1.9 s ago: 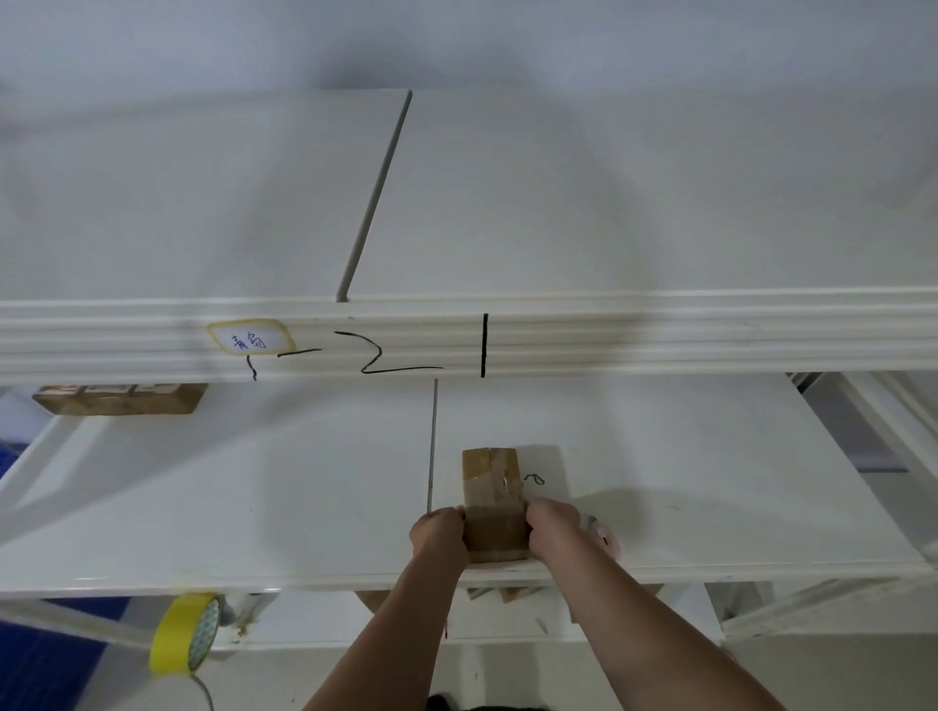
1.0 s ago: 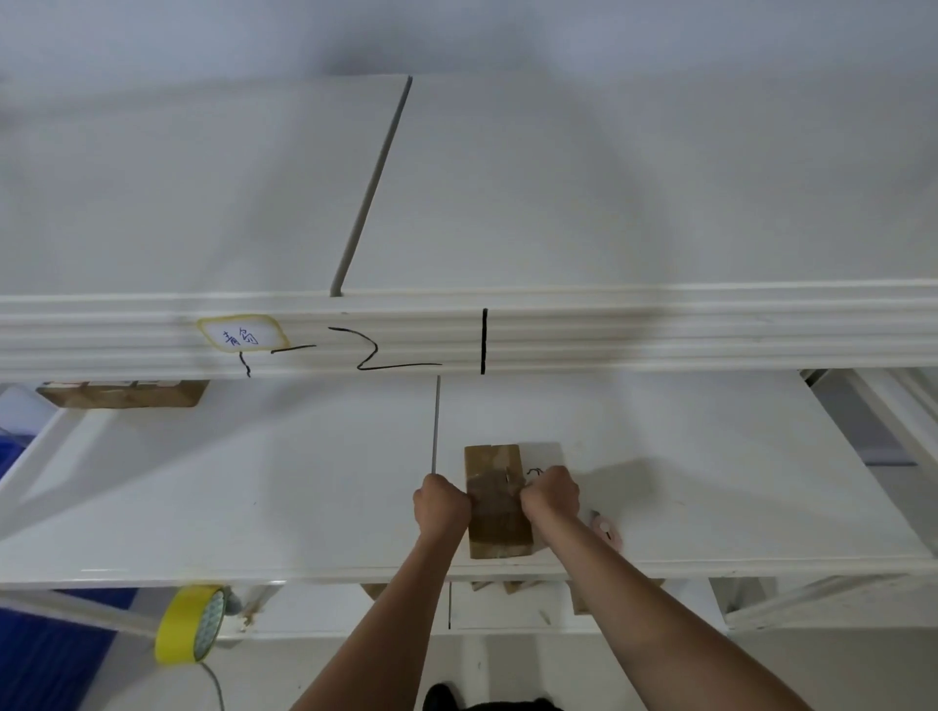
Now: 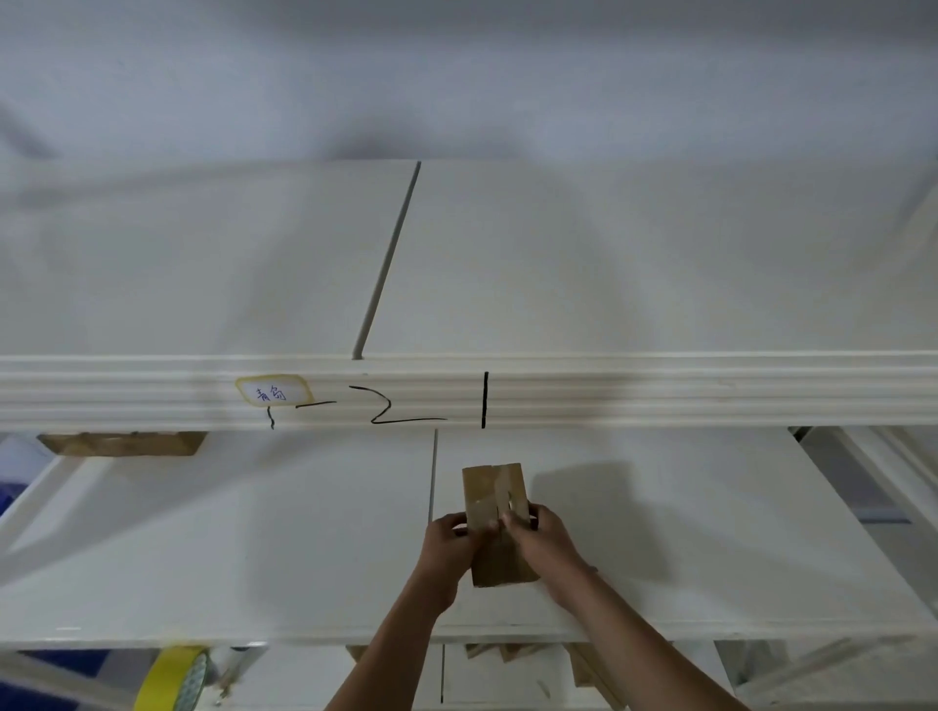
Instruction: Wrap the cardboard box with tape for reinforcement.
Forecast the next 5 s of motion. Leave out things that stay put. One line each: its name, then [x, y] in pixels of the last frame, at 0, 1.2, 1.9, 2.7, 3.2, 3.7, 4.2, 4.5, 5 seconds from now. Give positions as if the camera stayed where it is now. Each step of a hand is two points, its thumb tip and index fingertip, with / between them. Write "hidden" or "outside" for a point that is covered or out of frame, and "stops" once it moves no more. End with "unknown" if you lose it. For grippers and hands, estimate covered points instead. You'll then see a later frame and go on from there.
small brown cardboard box: [498, 525] [504, 497] [510, 491] [513, 505] [502, 504] [502, 547] [495, 561] stops
left hand: [500, 525]/[485, 518] [507, 489]/[501, 498] [498, 481]/[498, 487] [495, 492]/[469, 479] [494, 491]/[475, 484] [486, 528]/[478, 526] [474, 541]/[463, 533] [435, 528]/[434, 525] [264, 585]/[271, 579]
right hand: [503, 507]/[508, 506] [517, 449]/[523, 471] [501, 488]/[526, 487] [507, 484]/[532, 494] [511, 479]/[522, 488] [507, 518]/[514, 549] [504, 531]/[525, 565] [507, 501]/[523, 505] [336, 558]/[352, 561]

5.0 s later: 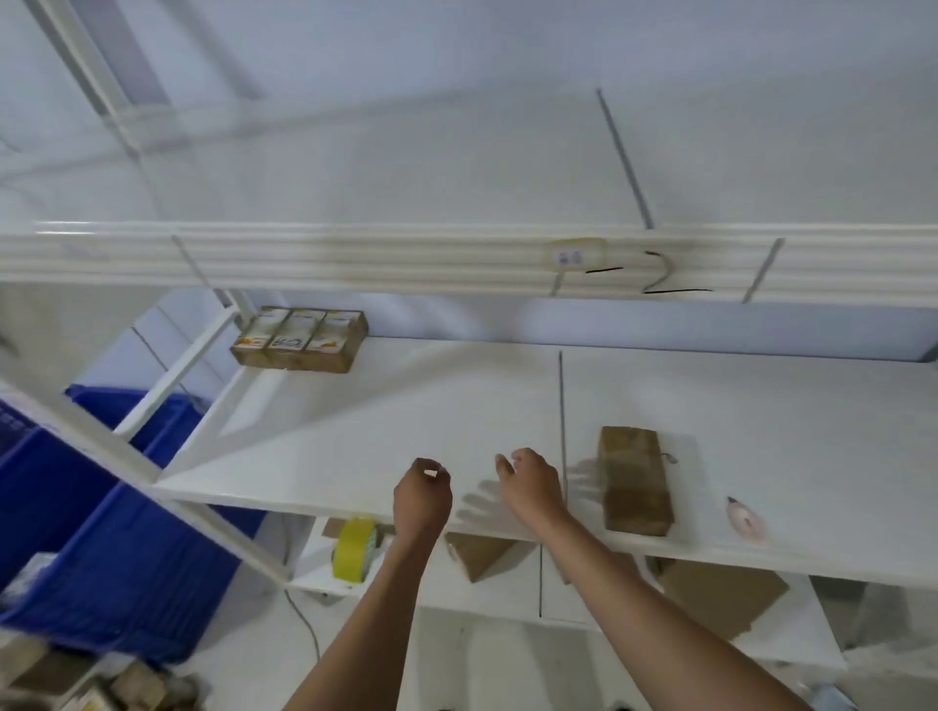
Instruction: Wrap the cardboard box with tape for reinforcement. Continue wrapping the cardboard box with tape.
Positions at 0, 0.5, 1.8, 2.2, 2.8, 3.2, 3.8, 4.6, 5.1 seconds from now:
yellow tape roll: [355, 548] [355, 549] [359, 481] [456, 477] [579, 473] [560, 458] [569, 458] [566, 466] [572, 473]
left hand: [437, 472]/[440, 470] [356, 527]/[338, 531] [359, 452]/[364, 461] [469, 450]/[469, 459] [594, 458]/[576, 465] [603, 433]/[568, 442] [593, 440]/[566, 444] [593, 450]/[574, 455] [594, 457]/[577, 460]
right hand: [499, 456]/[507, 464] [375, 517]/[384, 520] [375, 457]/[385, 457] [482, 456]/[494, 461] [621, 437]/[627, 441] [655, 414]/[657, 419] [679, 444]/[683, 452] [681, 476]/[681, 480] [677, 479]/[677, 484]

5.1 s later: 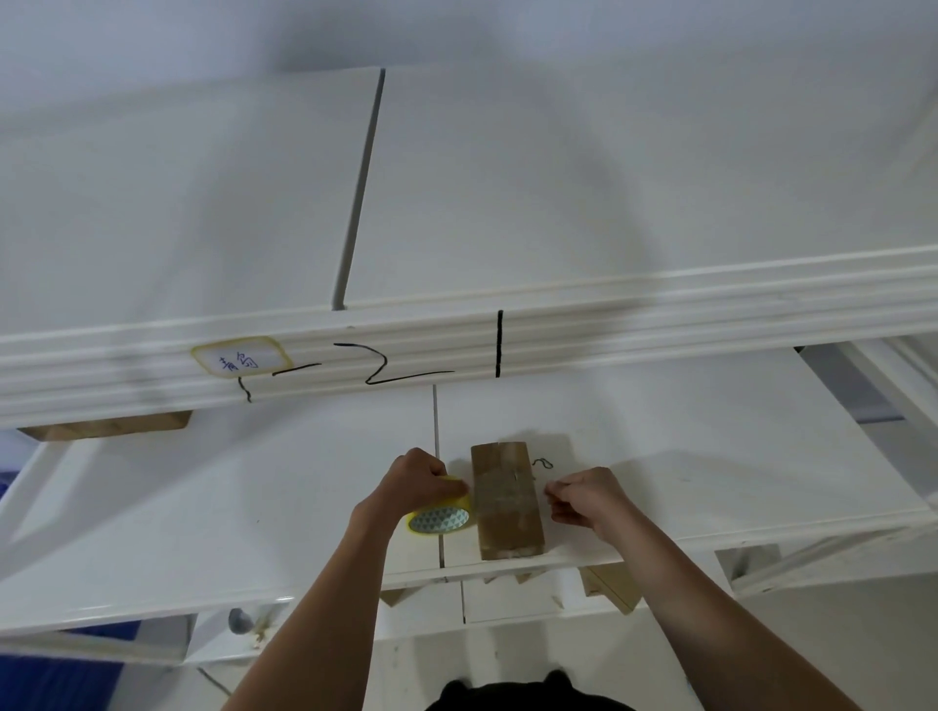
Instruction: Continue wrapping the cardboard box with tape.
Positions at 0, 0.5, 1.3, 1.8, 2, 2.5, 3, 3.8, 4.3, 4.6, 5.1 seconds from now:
small brown cardboard box: [507, 500] [507, 500] [498, 490] [496, 492] [496, 492] [499, 487] [490, 485] [496, 487] [491, 482] [492, 486] [482, 452]
yellow tape roll: [441, 507] [443, 507] [443, 506] [418, 505] [398, 507] [397, 506] [407, 484] [429, 487] [429, 488] [430, 488] [421, 453]
left hand: [461, 486]/[441, 495] [463, 486]/[448, 497] [456, 484]/[435, 502] [444, 488]/[418, 495] [435, 494]/[407, 495] [436, 476]/[393, 492] [442, 452]/[416, 464] [461, 459]/[438, 465] [461, 459]/[439, 463] [462, 458]/[437, 465] [445, 419]/[421, 430]
right hand: [548, 491]/[548, 497] [550, 494]/[551, 506] [483, 481]/[536, 451] [481, 471]/[531, 452] [467, 475]/[531, 451] [473, 476]/[532, 450] [491, 452]/[523, 446] [509, 462]/[495, 448] [457, 462]/[501, 451] [462, 464]/[503, 440] [474, 430]/[494, 401]

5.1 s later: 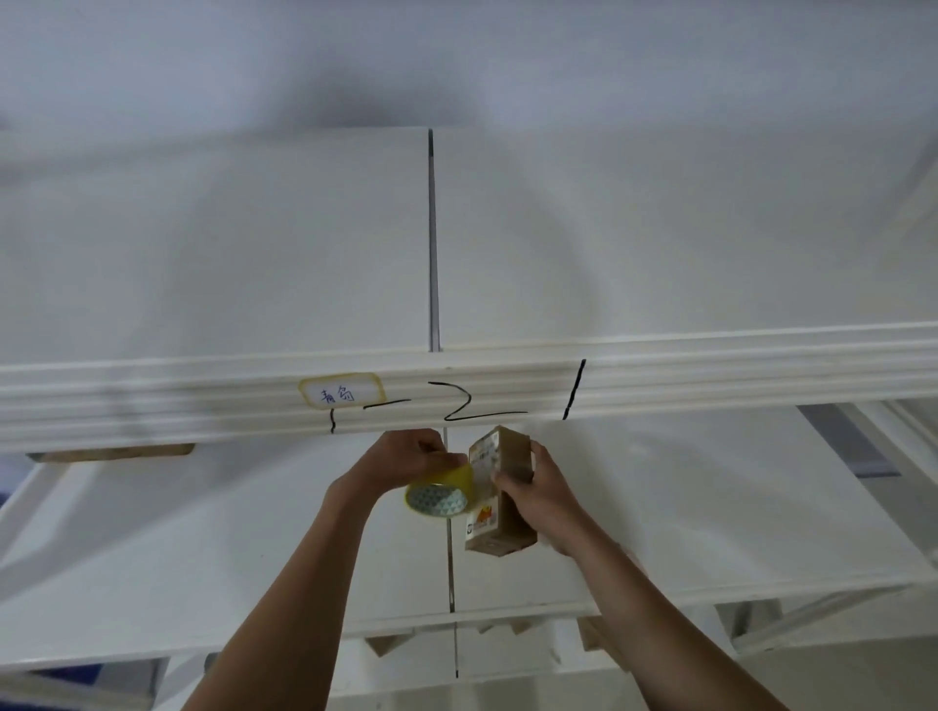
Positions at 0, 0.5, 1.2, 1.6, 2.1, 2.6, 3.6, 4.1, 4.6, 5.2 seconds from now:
yellow tape roll: [440, 490] [436, 484] [442, 487] [412, 489] [435, 497] [441, 489] [410, 487] [441, 489] [453, 492] [419, 503]
left hand: [465, 456]/[440, 467] [474, 458]/[438, 465] [471, 469]/[439, 484] [444, 475]/[416, 484] [463, 480]/[432, 491] [476, 473]/[444, 479] [450, 472]/[416, 480] [479, 470]/[440, 480] [473, 482]/[451, 486] [452, 482]/[421, 492]
right hand: [493, 469]/[512, 440] [511, 461]/[526, 436] [494, 482]/[523, 450] [495, 482]/[521, 446] [505, 472]/[512, 439] [517, 464]/[504, 465] [506, 477]/[512, 480] [512, 463]/[497, 466] [481, 480]/[493, 480] [502, 489]/[507, 486]

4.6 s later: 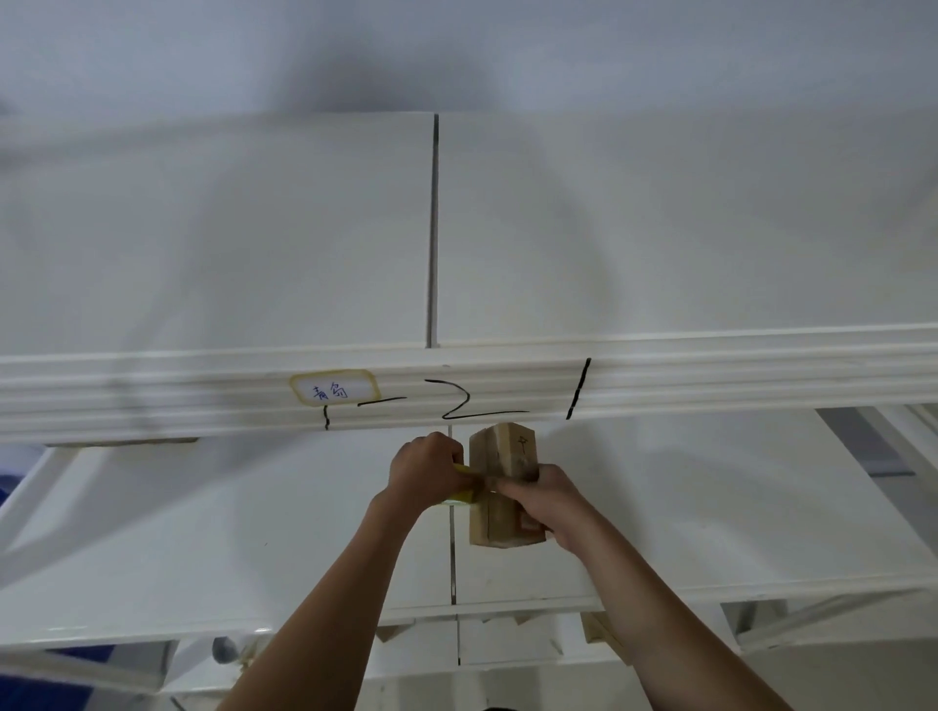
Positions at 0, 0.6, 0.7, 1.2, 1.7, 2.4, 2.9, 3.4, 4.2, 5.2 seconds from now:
small brown cardboard box: [506, 485] [517, 485] [513, 478] [505, 477] [508, 479] [530, 484] [524, 472] [520, 482] [524, 473] [514, 482]
yellow tape roll: [456, 485] [422, 495] [401, 497] [427, 491] [441, 494] [468, 499] [451, 486] [455, 496] [416, 486] [452, 498]
left hand: [477, 476]/[454, 479] [455, 475]/[423, 485] [448, 475]/[411, 482] [465, 472]/[432, 480] [485, 474]/[445, 482] [477, 487]/[460, 497] [489, 471]/[452, 480] [494, 483]/[464, 481] [458, 466]/[428, 470] [494, 483]/[464, 481]
right hand: [484, 474]/[496, 474] [506, 484]/[511, 480] [505, 477]/[509, 472] [509, 465]/[504, 459] [499, 453]/[515, 469] [513, 476]/[527, 479] [524, 458]/[514, 463] [507, 470]/[511, 471] [524, 476]/[523, 463] [496, 469]/[511, 466]

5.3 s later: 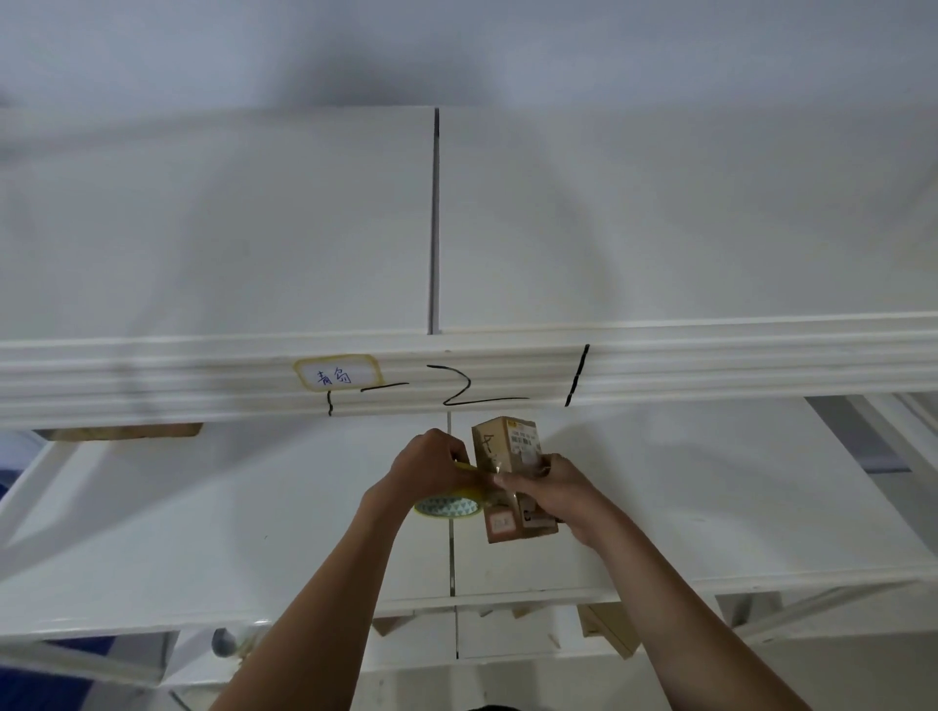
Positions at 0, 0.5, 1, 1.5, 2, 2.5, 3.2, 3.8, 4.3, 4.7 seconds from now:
small brown cardboard box: [514, 479] [532, 475] [518, 465] [519, 466] [534, 475] [533, 499] [535, 518] stops
yellow tape roll: [450, 491] [441, 492] [442, 485] [456, 473] [463, 485] [430, 513] [442, 521] stops
small pink cutter: hidden hidden hidden hidden hidden hidden hidden [623, 547] [600, 476] [496, 499]
left hand: [490, 476]/[464, 472] [465, 474]/[448, 478] [483, 464]/[450, 475] [494, 459]/[466, 458] [478, 466]/[465, 473] [478, 495]/[444, 497] [483, 507]/[452, 497] [477, 496]/[449, 495] [466, 493]/[448, 500] [461, 494]/[452, 502]
right hand: [492, 474]/[508, 467] [521, 472]/[529, 470] [519, 458]/[519, 445] [515, 444]/[509, 455] [527, 466]/[537, 459] [537, 485]/[532, 489] [550, 499]/[553, 516] [606, 541]/[638, 543] [591, 475]/[600, 479] [485, 493]/[491, 492]

